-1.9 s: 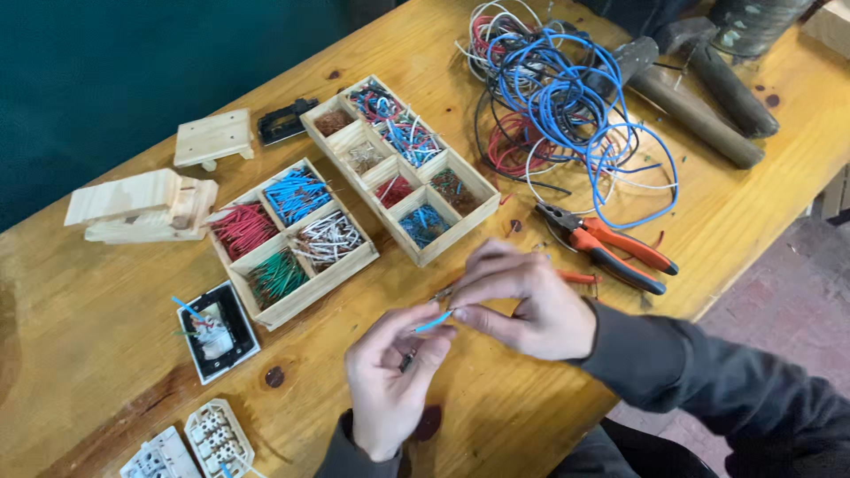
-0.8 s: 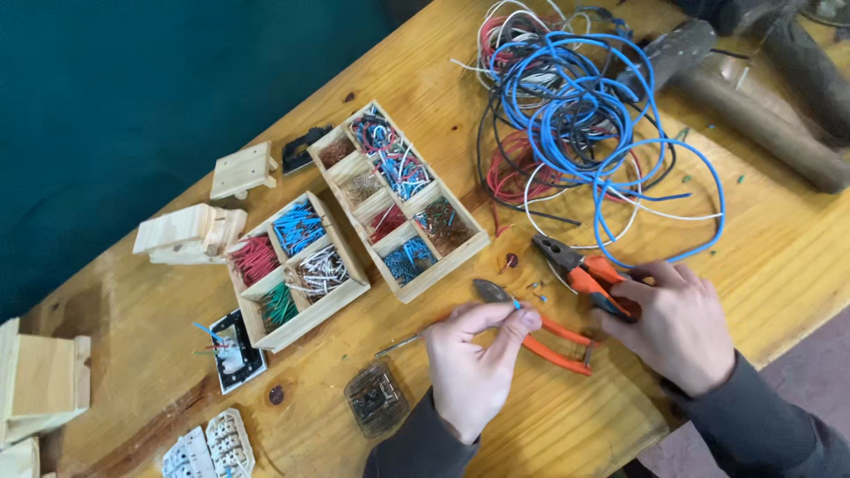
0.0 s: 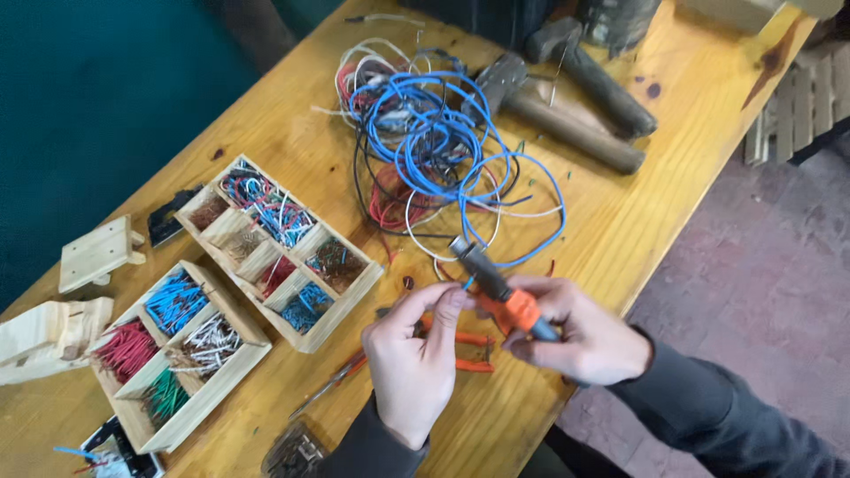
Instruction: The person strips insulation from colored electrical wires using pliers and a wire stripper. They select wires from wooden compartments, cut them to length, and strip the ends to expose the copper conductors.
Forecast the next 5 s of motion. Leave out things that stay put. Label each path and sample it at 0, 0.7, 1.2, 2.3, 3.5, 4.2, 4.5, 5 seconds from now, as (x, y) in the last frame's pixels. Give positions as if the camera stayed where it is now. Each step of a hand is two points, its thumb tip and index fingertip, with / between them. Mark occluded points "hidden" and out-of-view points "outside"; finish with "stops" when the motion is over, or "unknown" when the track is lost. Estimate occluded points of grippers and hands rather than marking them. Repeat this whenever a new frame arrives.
orange and black combination pliers: (511, 304) (467, 302) (463, 319) (455, 281) (428, 295) stops
short blue wire piece: (467, 284) (423, 303) hidden (345, 363) (238, 464) hidden hidden hidden
left hand: (453, 293)/(462, 289) (412, 296)/(422, 305) (412, 313)/(420, 313) (334, 357)/(351, 364) outside/(241, 456) outside outside outside
right hand: (506, 351)/(515, 353) (464, 335)/(480, 325) (450, 345)/(482, 346) (448, 302)/(489, 304) (245, 458)/(240, 459) outside (234, 472)/(252, 468) outside/(239, 468)

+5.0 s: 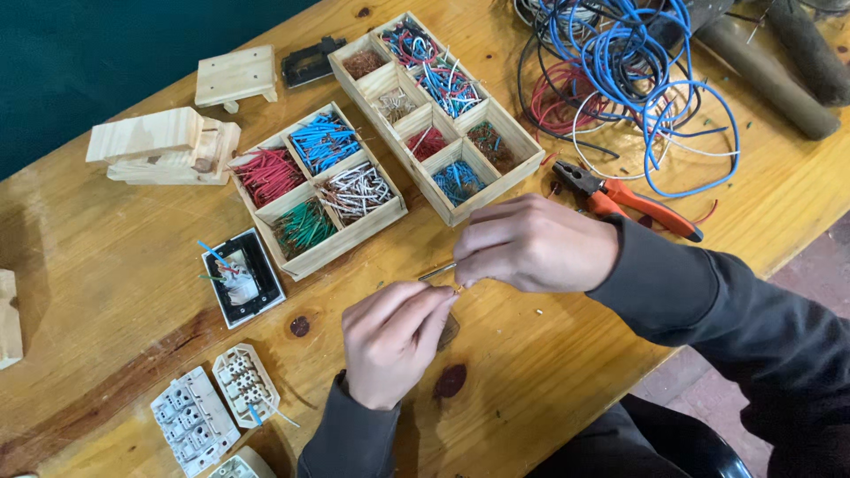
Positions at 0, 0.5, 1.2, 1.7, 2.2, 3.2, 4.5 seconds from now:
left hand: (451, 293)/(449, 293) (447, 297)/(449, 302) (457, 307)/(458, 309) (393, 271)/(388, 267) (365, 244)/(364, 241) (352, 245)/(354, 247) (345, 248)/(350, 247)
right hand: (479, 272)/(464, 281) (482, 279)/(462, 290) (468, 282)/(471, 298) (474, 299)/(486, 305) (473, 308)/(481, 311) (346, 206)/(353, 201) (312, 230)/(310, 232)

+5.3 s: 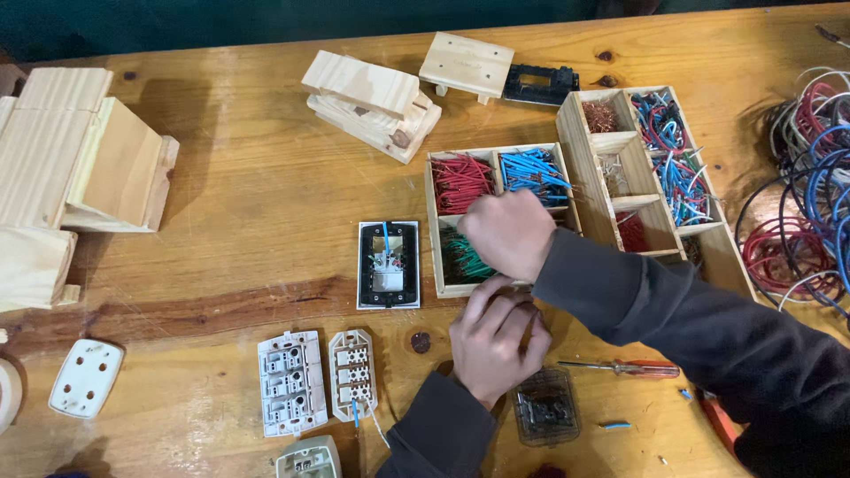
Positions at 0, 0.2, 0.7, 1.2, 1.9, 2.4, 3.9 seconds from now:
left hand: (538, 316)/(536, 308) (535, 314)/(531, 315) (532, 314)/(528, 317) (528, 313)/(528, 315) (531, 314)/(528, 315) (529, 317)/(528, 315) (525, 318)/(515, 294)
right hand: (482, 221)/(487, 242) (488, 228)/(490, 242) (456, 237)/(463, 253) (471, 223)/(477, 242) (482, 222)/(478, 235) (483, 238)/(473, 233) (552, 273)/(541, 230)

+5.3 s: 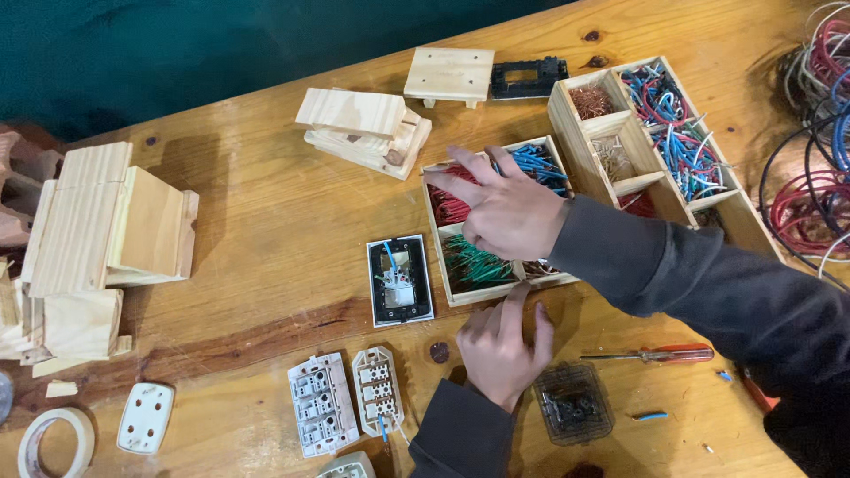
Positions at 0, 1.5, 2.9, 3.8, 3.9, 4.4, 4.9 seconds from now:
short green wire piece: hidden hidden hidden (682, 439) (705, 455) outside outside
left hand: (537, 303)/(528, 286) (533, 306)/(528, 319) (531, 310)/(529, 324) (655, 421)/(650, 415) (678, 441)/(673, 435) outside outside
right hand: (485, 241)/(485, 247) (472, 239)/(475, 240) (475, 242)/(480, 244) outside/(697, 456) outside/(722, 474) outside outside

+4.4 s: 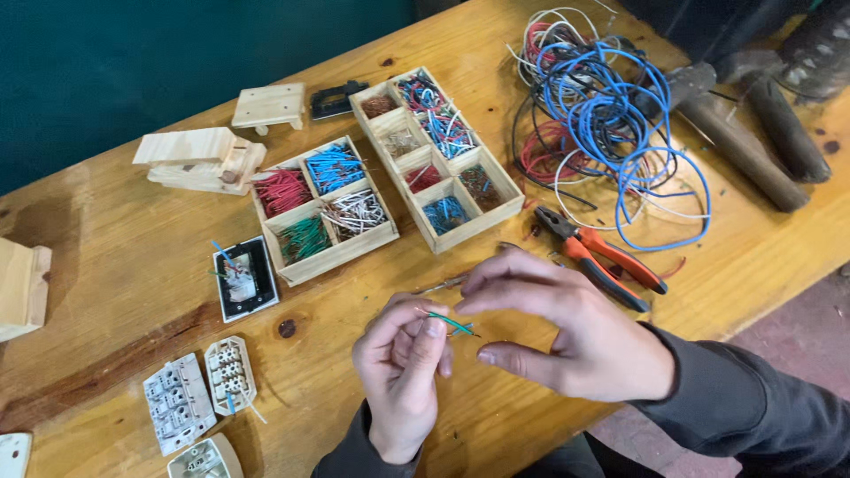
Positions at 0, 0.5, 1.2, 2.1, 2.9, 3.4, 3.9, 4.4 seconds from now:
orange and black combination pliers: (580, 243) (580, 243) (580, 243) (597, 240) (577, 295) (564, 286) (587, 285) (601, 293)
short green wire piece: (449, 321) (461, 319) (478, 312) (525, 275) (538, 264) (513, 275) hidden hidden
left hand: (436, 325)/(441, 318) (445, 321)/(451, 316) (489, 322)/(483, 310) (519, 279)/(525, 284) (539, 268)/(538, 264) (521, 268)/(524, 267) (533, 302)/(528, 299) (539, 346)/(535, 327)
right hand: (480, 357)/(457, 312) (501, 334)/(499, 333) (505, 315)/(499, 308) (609, 266)/(615, 260) (582, 331)/(581, 324) (574, 307)/(553, 286) (600, 286)/(612, 297) (618, 284)/(638, 305)

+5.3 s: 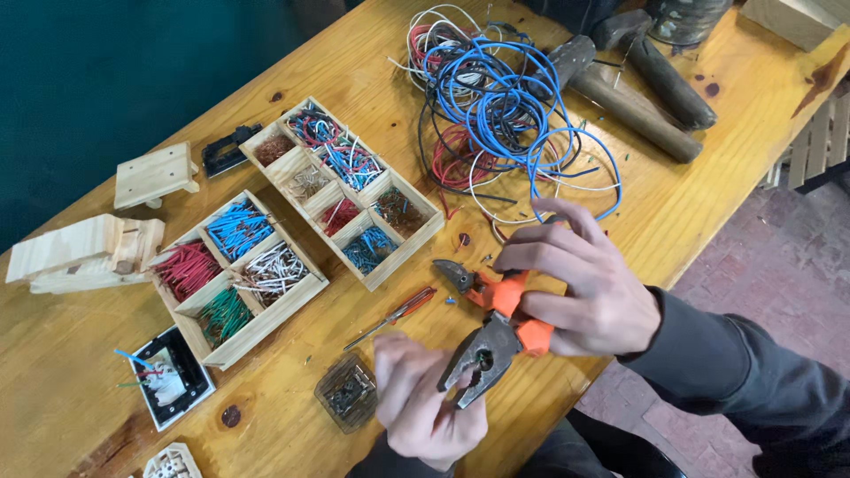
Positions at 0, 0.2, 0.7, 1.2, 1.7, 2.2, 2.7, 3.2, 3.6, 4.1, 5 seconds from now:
orange and black combination pliers: (511, 319) (509, 294) (498, 286) (515, 210) (520, 220) (519, 234) (519, 234) (517, 230) (537, 234) (498, 353) (473, 366)
short green wire piece: hidden hidden hidden (433, 282) (430, 308) (438, 292) (436, 327) (431, 313) (435, 316) (405, 369) (387, 379)
left hand: (469, 369)/(461, 360) (462, 331)/(456, 334) (454, 309)/(461, 307) (432, 288)/(440, 280) (416, 302)/(436, 296) (442, 302)/(437, 291) (436, 338)/(440, 324) (431, 324)/(433, 313) (434, 328)/(434, 317) (400, 370)/(404, 364) (379, 385)/(388, 383)
right hand: (516, 311)/(532, 308) (516, 300)/(538, 288) (489, 302)/(521, 293) (511, 234)/(500, 247) (513, 242)/(546, 240) (498, 321)/(506, 295) (462, 349)/(442, 297) (518, 256)/(537, 239) (536, 257)/(554, 255) (512, 381)/(492, 374) (499, 390)/(496, 380)

